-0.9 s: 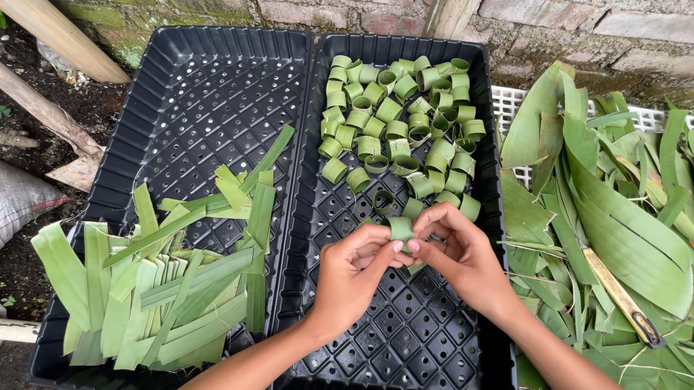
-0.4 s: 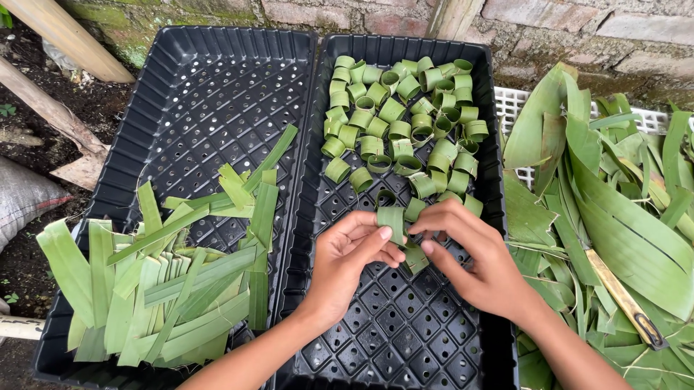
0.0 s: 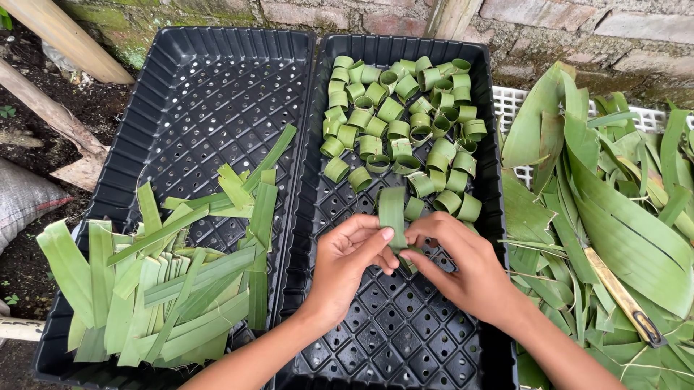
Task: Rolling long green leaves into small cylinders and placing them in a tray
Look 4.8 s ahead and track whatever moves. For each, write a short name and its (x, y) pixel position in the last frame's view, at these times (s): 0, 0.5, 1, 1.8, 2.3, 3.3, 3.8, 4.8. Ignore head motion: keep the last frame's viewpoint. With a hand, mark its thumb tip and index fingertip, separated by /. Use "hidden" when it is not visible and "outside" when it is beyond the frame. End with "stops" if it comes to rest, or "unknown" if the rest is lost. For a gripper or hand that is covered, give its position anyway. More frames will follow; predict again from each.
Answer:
green leaf strip: (393, 217) (421, 225) (403, 257) (395, 246) (399, 233) (383, 234) (398, 242) (412, 233)
left hand: (390, 236)/(389, 233) (390, 235)/(395, 210) (387, 232)/(368, 191) (387, 233)/(400, 228) (397, 246)/(398, 226) (379, 239)/(388, 215) (391, 245)/(403, 227) (407, 259)/(407, 241)
right hand: (404, 258)/(407, 240) (445, 235)/(430, 232) (452, 248)/(416, 264) (413, 252)/(402, 248) (416, 253)/(398, 229) (387, 280)/(382, 239) (400, 253)/(403, 254) (416, 243)/(420, 253)

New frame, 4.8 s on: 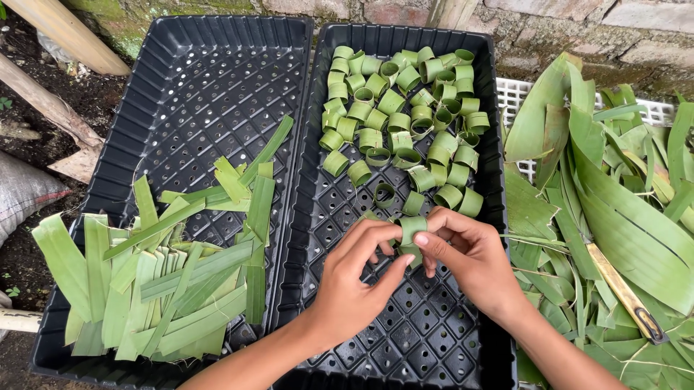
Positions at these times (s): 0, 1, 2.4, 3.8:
green leaf strip: (413, 230) (394, 227) (405, 225) (407, 231)
left hand: (408, 256)/(408, 238) (392, 234)/(387, 229) (408, 241)/(404, 241) (398, 238)/(406, 228)
right hand: (417, 240)/(421, 250) (430, 260)/(442, 237) (421, 240)/(427, 252) (420, 241)/(423, 249)

